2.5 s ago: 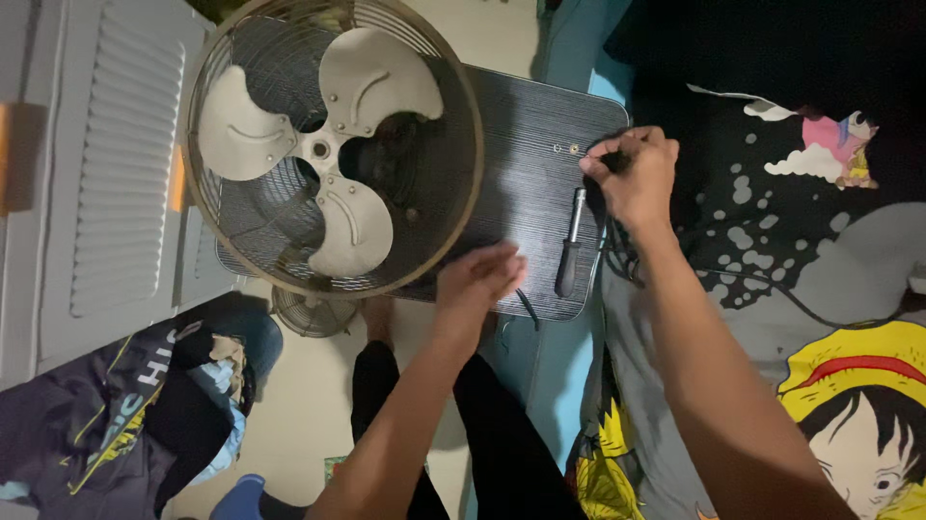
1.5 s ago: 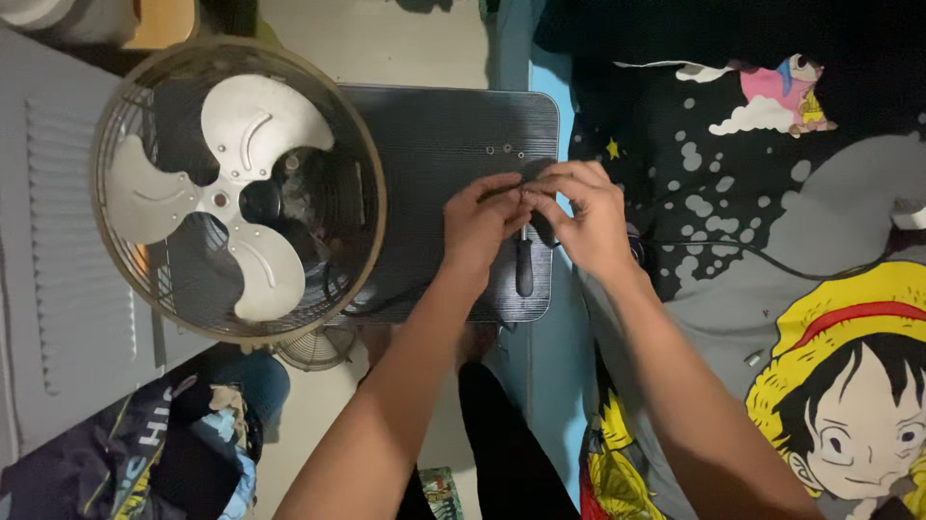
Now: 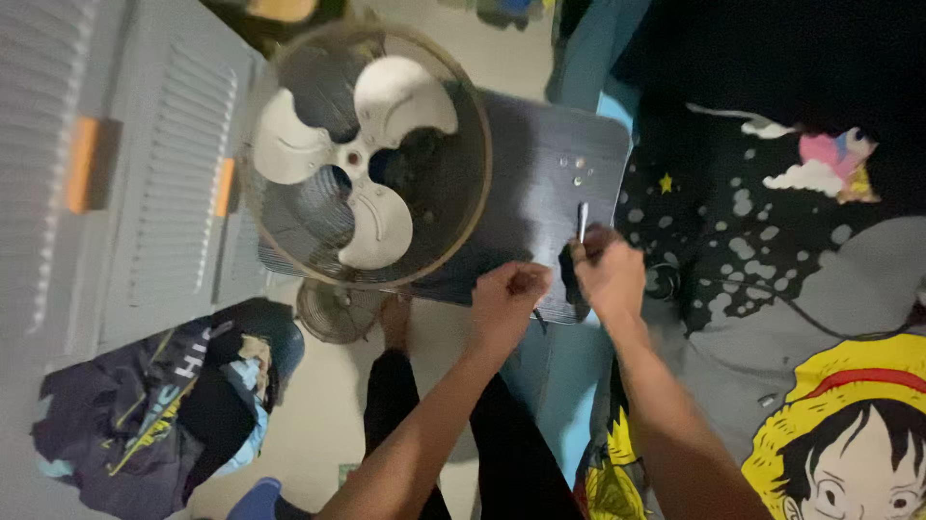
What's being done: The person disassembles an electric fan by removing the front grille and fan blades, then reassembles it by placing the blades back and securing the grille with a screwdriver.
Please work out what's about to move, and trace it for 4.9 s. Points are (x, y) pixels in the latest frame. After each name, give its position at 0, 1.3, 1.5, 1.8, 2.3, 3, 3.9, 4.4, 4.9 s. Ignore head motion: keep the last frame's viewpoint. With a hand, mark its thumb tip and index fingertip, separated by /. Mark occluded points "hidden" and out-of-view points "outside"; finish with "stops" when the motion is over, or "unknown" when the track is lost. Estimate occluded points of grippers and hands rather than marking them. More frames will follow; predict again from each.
electric fan with metal blades and wire cage: (362, 156) (362, 156) (350, 161) (375, 161) (373, 160) (338, 122) (326, 128) (342, 139) (324, 135)
black-handled socket screwdriver: (580, 248) (514, 233) (505, 227) (508, 192) (497, 196) (449, 68) (539, 79) (309, 116) (286, 83)
left hand: (544, 278)/(545, 272) (177, 92)/(206, 107) (213, 88)/(206, 64) (279, 26)/outside (373, 132)/(372, 40) outside (364, 57)/(369, 92) (330, 81)/(357, 107) (337, 75)/(357, 123)
right hand: (577, 244)/(582, 242) (510, 204)/(500, 168) (495, 203)/(505, 211) (472, 214)/(511, 209) (467, 209)/(490, 218) (461, 122)/(483, 106) (564, 136)/(560, 128) (341, 166)/(375, 149) (328, 122)/(348, 117)

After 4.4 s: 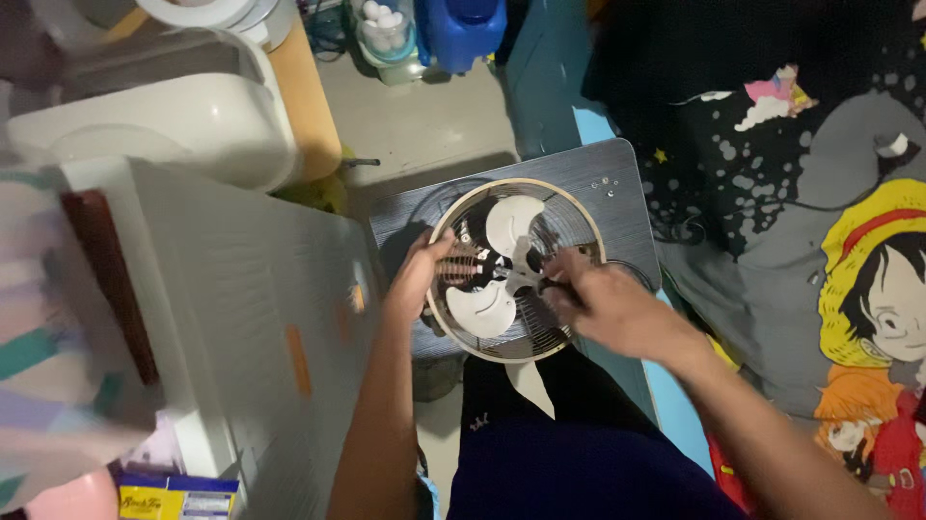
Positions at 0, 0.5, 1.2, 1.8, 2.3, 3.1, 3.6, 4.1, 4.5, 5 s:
electric fan with metal blades and wire cage: (511, 272) (497, 275) (485, 280) (486, 286) stops
black-handled socket screwdriver: (538, 282) (501, 259) (486, 265) (484, 269) (466, 288) (491, 266) (486, 270) (484, 268) (493, 262) (485, 273)
right hand: (549, 295)/(551, 273) (508, 268)/(509, 257) (490, 280)/(497, 269) (506, 271)/(483, 252) (494, 294)/(450, 283) (503, 271)/(517, 262) (497, 280)/(504, 264) (521, 280)/(479, 248) (531, 273)/(521, 246) (508, 284)/(505, 262)

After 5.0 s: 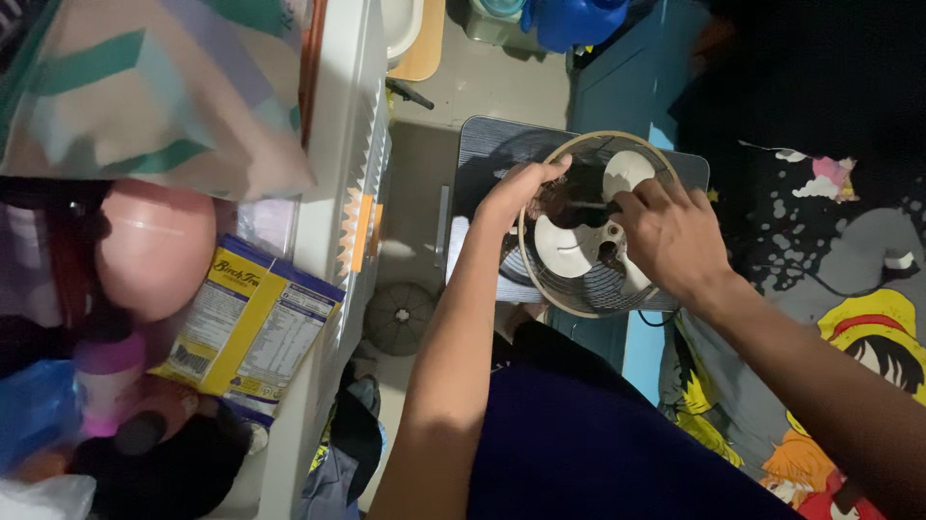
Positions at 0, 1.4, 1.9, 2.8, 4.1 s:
black-handled socket screwdriver: (599, 207) (702, 261) (668, 251) hidden hidden
left hand: (569, 160)/(562, 171) (556, 164)/(549, 191) (556, 163)/(546, 185) (562, 159)/(557, 186) (563, 162)/(561, 183)
right hand: (621, 222)/(623, 202) (708, 270)/(704, 265) (676, 250)/(684, 243) (569, 215)/(574, 195) (572, 210)/(591, 194)

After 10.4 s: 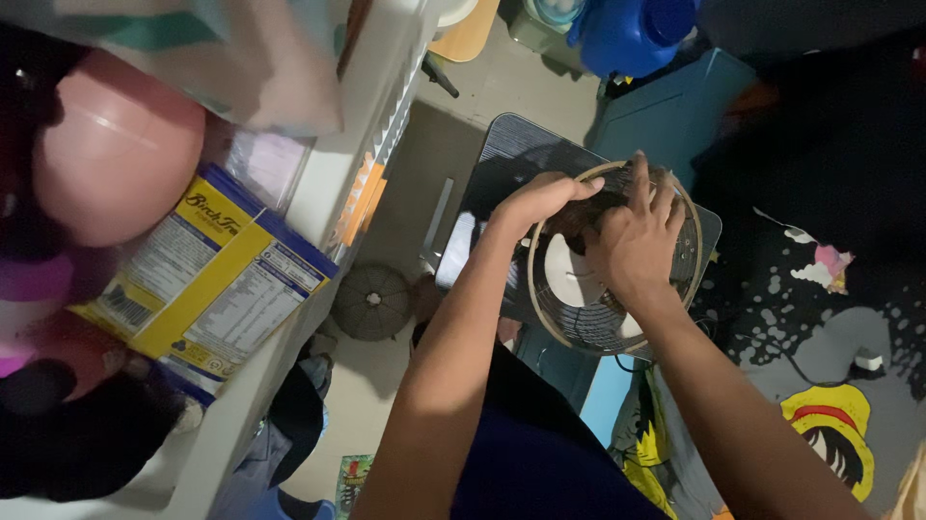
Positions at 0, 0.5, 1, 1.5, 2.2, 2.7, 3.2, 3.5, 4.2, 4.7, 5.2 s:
small metal nut: hidden (616, 218) (737, 261) (721, 288) (678, 293) hidden hidden hidden hidden hidden hidden
left hand: (600, 183)/(590, 204) (597, 184)/(588, 208) (587, 186)/(567, 214) (597, 184)/(577, 201) (589, 183)/(572, 197) (603, 186)/(590, 191) (597, 190)/(585, 208) (613, 187)/(589, 214) (568, 218)/(574, 219) (564, 237)/(574, 228) (574, 227)/(574, 225)
right hand: (591, 234)/(612, 227) (618, 227)/(628, 209) (732, 272)/(743, 253) (724, 290)/(729, 293) (678, 297)/(685, 295) (757, 284)/(758, 286) (613, 232)/(623, 236) (593, 235)/(613, 231) (595, 239)/(616, 231) (595, 246)/(614, 231) (603, 248)/(616, 231)

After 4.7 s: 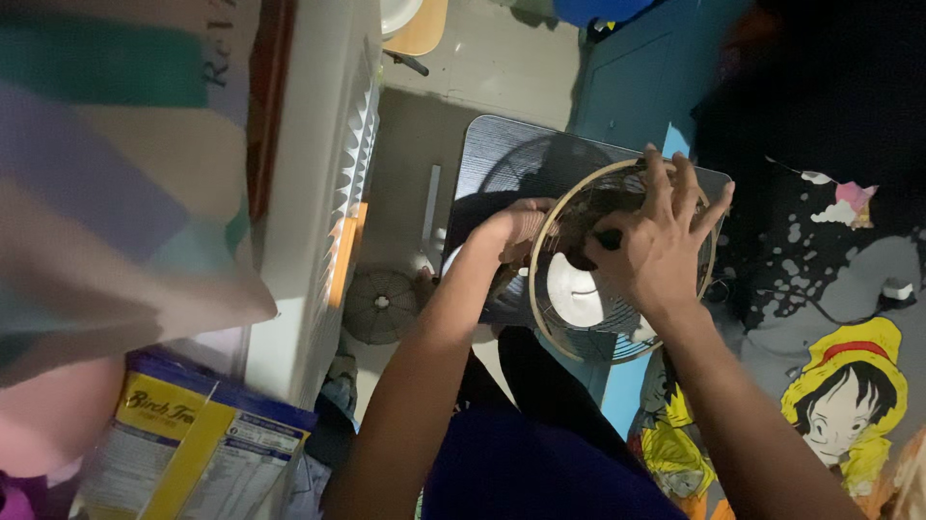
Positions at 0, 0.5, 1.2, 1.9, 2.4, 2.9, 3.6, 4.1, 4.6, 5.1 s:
electric fan with metal blades and wire cage: (611, 263) (609, 262) (618, 265) (631, 269) (624, 265) (622, 266) (612, 264) (613, 265) (614, 264) (620, 268)
left hand: (558, 231)/(567, 218) (567, 221)/(567, 217) (623, 187)/(579, 202) (633, 187)/(605, 204) (625, 191)/(591, 206) (622, 185)/(605, 185) (616, 166)/(597, 181) (620, 167)/(611, 189) (610, 174)/(571, 201) (613, 175)/(575, 204)
right hand: (590, 251)/(609, 232) (599, 258)/(610, 237) (728, 295)/(748, 281) (695, 267)/(703, 257) (696, 269)/(697, 260) (741, 277)/(753, 272) (594, 242)/(613, 229) (604, 241)/(620, 231) (724, 253)/(738, 242) (717, 274)/(721, 254)

